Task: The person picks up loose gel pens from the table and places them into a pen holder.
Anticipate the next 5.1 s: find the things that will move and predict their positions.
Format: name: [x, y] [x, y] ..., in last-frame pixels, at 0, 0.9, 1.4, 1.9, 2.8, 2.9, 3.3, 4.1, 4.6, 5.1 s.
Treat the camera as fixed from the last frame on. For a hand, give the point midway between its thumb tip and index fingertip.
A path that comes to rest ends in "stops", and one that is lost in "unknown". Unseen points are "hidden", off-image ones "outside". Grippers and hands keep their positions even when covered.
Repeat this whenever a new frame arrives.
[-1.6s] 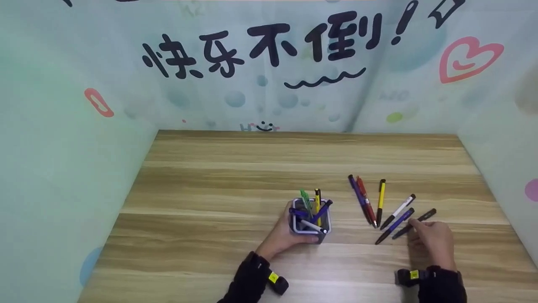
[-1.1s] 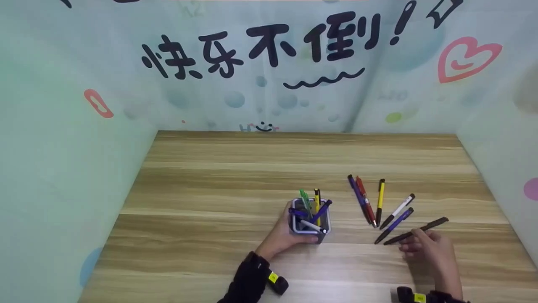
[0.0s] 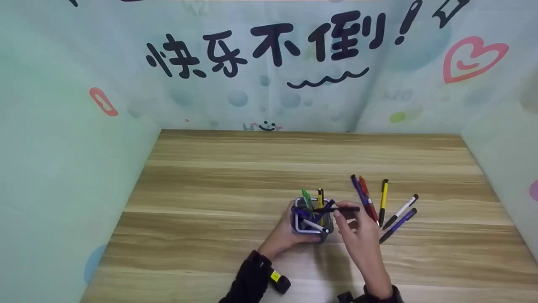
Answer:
black gel pen: [335, 210] [319, 208] stops
blue gel pen: [398, 226] [398, 226] [398, 226] [397, 227] [402, 239] [404, 239] [403, 232] [378, 213] [328, 228] [330, 228]
right hand: [336, 202] [344, 199] [382, 208] [393, 221] [393, 231] [395, 233] [402, 231] [371, 205] [343, 209] [343, 211]

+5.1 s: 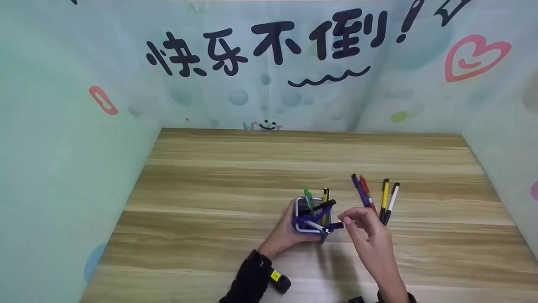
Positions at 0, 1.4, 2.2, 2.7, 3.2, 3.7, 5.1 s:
white gel pen: [391, 204] [390, 203] [381, 205] [387, 189] [376, 196] [328, 211] [323, 209]
right hand: [344, 210] [385, 214] [387, 220] [379, 200] [350, 200] [333, 199] [348, 188]

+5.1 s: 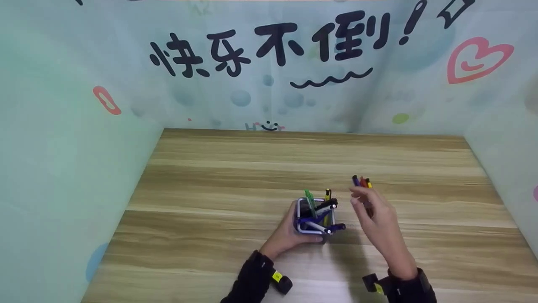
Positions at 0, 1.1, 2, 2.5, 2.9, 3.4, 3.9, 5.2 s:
yellow gel pen: [370, 184] [379, 206] [379, 202] [375, 194] [341, 204] [319, 205] [308, 212] [302, 203]
red gel pen: [363, 183] [363, 183] [363, 183] [363, 183] [363, 183] [363, 183] [363, 183] [366, 201]
right hand: [350, 189] [376, 213] [378, 201] [367, 194] [336, 195] [322, 193] [306, 199] [371, 203]

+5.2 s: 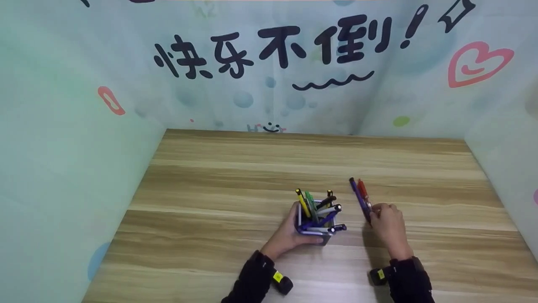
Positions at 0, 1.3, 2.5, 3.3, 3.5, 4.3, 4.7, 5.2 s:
red gel pen: [367, 202] [357, 200] [329, 219] stops
blue gel pen: [361, 201] [361, 201] [361, 201] [361, 201] [360, 203] [357, 197] [375, 187] [332, 205]
right hand: [372, 205] [347, 195] [335, 209] [364, 197] [363, 203] [359, 205] [363, 192] [334, 194]

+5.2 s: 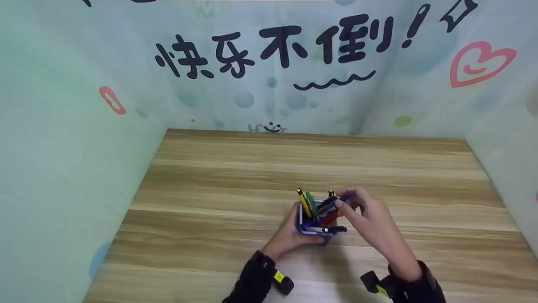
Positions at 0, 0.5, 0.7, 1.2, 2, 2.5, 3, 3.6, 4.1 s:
blue gel pen: [335, 230] [335, 230] [335, 230] [335, 230] [335, 230] [335, 230] [335, 230] [332, 225] [331, 188]
white gel pen: [328, 211] [328, 211] [328, 211] [328, 211] [328, 211] [328, 211] [328, 211] [327, 208] [326, 176]
yellow gel pen: [305, 204] [305, 204] [305, 204] [305, 204] [305, 204] [305, 204] [305, 204] [301, 203] [302, 174]
red gel pen: [330, 220] [330, 220] [330, 220] [330, 220] [330, 220] [330, 220] [330, 220] [329, 215] [328, 180]
blue gel pen: [335, 205] [324, 205] [322, 208] [320, 203] [323, 202] [318, 210] [323, 206] [320, 201] [319, 170]
square mesh pen holder: [317, 222] [317, 222] [317, 222] [317, 222] [317, 222] [317, 222] [317, 222] [315, 217] [315, 188]
left hand: [316, 214] [316, 214] [316, 214] [315, 213] [316, 214] [316, 215] [316, 215] [310, 206] [300, 192]
right hand: [336, 194] [325, 193] [319, 197] [324, 189] [325, 187] [315, 191] [345, 198] [320, 217] [323, 193]

